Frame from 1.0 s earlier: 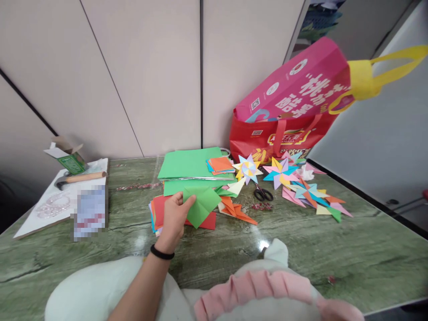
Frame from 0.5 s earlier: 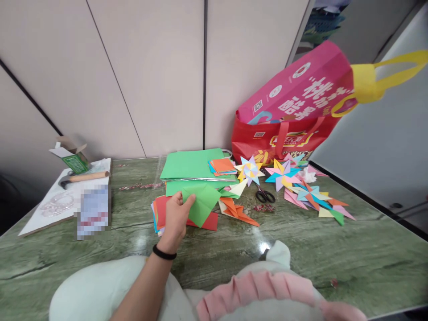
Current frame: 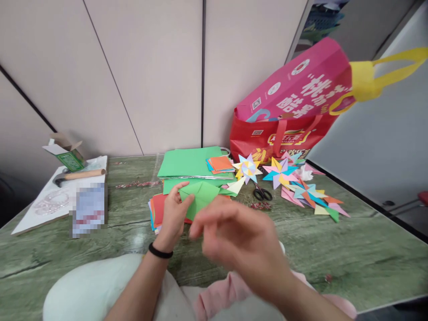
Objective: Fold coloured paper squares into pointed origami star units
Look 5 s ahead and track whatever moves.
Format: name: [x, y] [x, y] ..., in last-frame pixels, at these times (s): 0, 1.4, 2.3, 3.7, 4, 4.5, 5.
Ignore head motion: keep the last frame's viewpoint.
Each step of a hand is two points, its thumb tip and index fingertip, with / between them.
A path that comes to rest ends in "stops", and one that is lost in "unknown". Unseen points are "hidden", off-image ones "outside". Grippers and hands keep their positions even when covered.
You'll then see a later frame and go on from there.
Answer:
green folded origami paper: [199, 195] [205, 202] [209, 191] [212, 179] stops
left hand: [197, 196]/[190, 184] [195, 191]/[195, 195] [207, 199]/[206, 186] [206, 199]/[205, 188] [206, 197]/[198, 179] [207, 197]/[209, 194] [207, 197]/[209, 192]
right hand: [215, 297]/[209, 282] [228, 184]/[226, 187] [217, 193]/[212, 194] [213, 193]/[219, 193] stops

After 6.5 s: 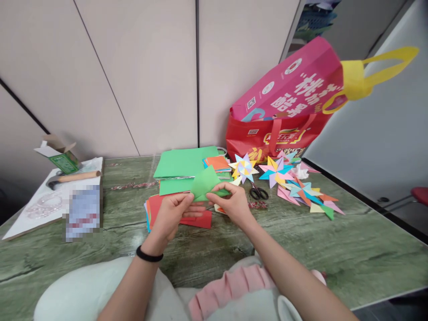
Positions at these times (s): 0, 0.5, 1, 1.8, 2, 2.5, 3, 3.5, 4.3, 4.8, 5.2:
left hand: [197, 196]/[200, 198] [197, 195]/[197, 199] [197, 194]/[198, 188] [197, 196]/[196, 196] [198, 196]/[195, 195] [203, 202]/[202, 196] [202, 199]/[199, 199] [204, 203]/[203, 196] [202, 200]/[199, 200] [204, 202]/[201, 200] [204, 202]/[203, 199]
right hand: [207, 196]/[214, 194] [207, 199]/[214, 195] [206, 200]/[212, 198] [209, 197]/[213, 196] [209, 196]/[213, 196] [206, 200]/[212, 200] [206, 200]/[210, 198] [206, 198]/[211, 199] [206, 200]/[212, 194] [207, 197]/[212, 197] [208, 195]/[215, 182]

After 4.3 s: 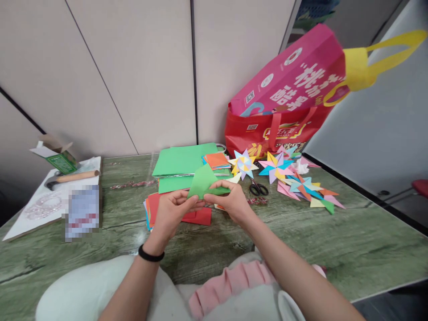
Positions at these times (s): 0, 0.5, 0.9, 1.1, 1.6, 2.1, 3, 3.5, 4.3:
left hand: [201, 197]/[198, 197] [202, 200]/[200, 198] [203, 199]/[201, 197] [202, 200]/[201, 196] [202, 200]/[198, 195] [202, 200]/[199, 195] [206, 200]/[208, 198] [206, 200]/[209, 195] [204, 200]/[206, 195]
right hand: [204, 198]/[211, 192] [206, 195]/[211, 195] [207, 193]/[214, 179] [207, 192]/[214, 176] [207, 191]/[211, 190] [206, 193]/[208, 187] [208, 196]/[211, 183] [207, 196]/[211, 184] [211, 189]/[212, 184]

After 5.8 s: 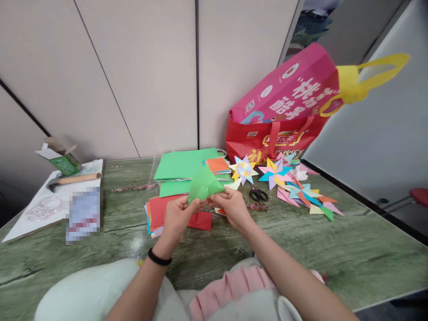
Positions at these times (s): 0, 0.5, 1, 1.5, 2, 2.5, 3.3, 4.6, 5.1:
green folded origami paper: [204, 185] [202, 185] [214, 203] [208, 215] [208, 212] [207, 218] [203, 216] [209, 220] [208, 222]
left hand: [205, 199]/[206, 197] [202, 201]/[201, 198] [210, 215]/[210, 213] [201, 201]/[198, 207] [204, 202]/[202, 208] [199, 200]/[199, 206] [201, 199]/[203, 204] [202, 200]/[201, 211] [203, 200]/[201, 210]
right hand: [210, 196]/[211, 193] [227, 182]/[229, 179] [214, 196]/[213, 186] [207, 203]/[205, 202] [208, 202]/[207, 199] [206, 204]/[206, 203] [206, 204]/[203, 203] [202, 211]/[206, 205] [203, 216]/[205, 209]

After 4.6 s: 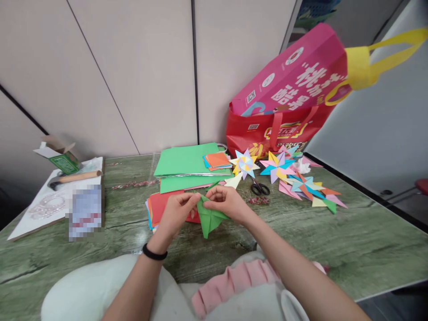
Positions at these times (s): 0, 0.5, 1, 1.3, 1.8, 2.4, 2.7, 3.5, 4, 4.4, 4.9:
green folded origami paper: [209, 216] [208, 217] [209, 217] [209, 219] [207, 211] [207, 212] [206, 212] [206, 214] [207, 218] [207, 220] [207, 226]
left hand: [202, 195]/[202, 207] [203, 196]/[201, 205] [202, 197]/[201, 204] [203, 197]/[202, 200] [208, 201]/[205, 204] [210, 206]/[205, 204] [209, 206]/[203, 204] [212, 208]/[204, 204] [214, 214]/[205, 210] [214, 216]/[205, 212] [213, 221]/[208, 217]
right hand: [202, 207]/[207, 200] [203, 211]/[205, 205] [204, 203]/[205, 206] [204, 206]/[206, 208] [206, 200]/[206, 199] [206, 203]/[208, 199] [205, 203]/[207, 199] [204, 203]/[207, 200] [206, 200]/[207, 198] stops

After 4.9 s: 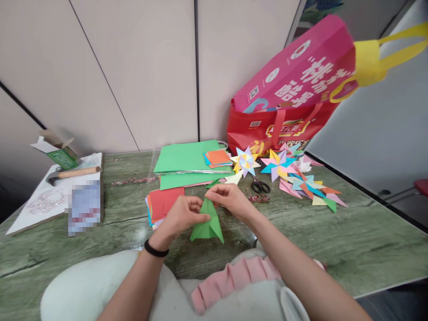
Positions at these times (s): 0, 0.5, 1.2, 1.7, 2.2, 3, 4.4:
green folded origami paper: [207, 223] [208, 222] [205, 216] [204, 216] [205, 214] [209, 216] [190, 204]
left hand: [213, 218]/[208, 214] [213, 218]/[209, 214] [210, 211]/[203, 207] [211, 209]/[200, 213] [212, 206]/[202, 211] [205, 198]/[201, 197] [183, 183]/[178, 185]
right hand: [206, 195]/[208, 199] [204, 193]/[210, 199] [206, 203]/[204, 198] [204, 204]/[203, 198] [204, 199]/[205, 196] [203, 203]/[206, 197] [210, 204]/[209, 206]

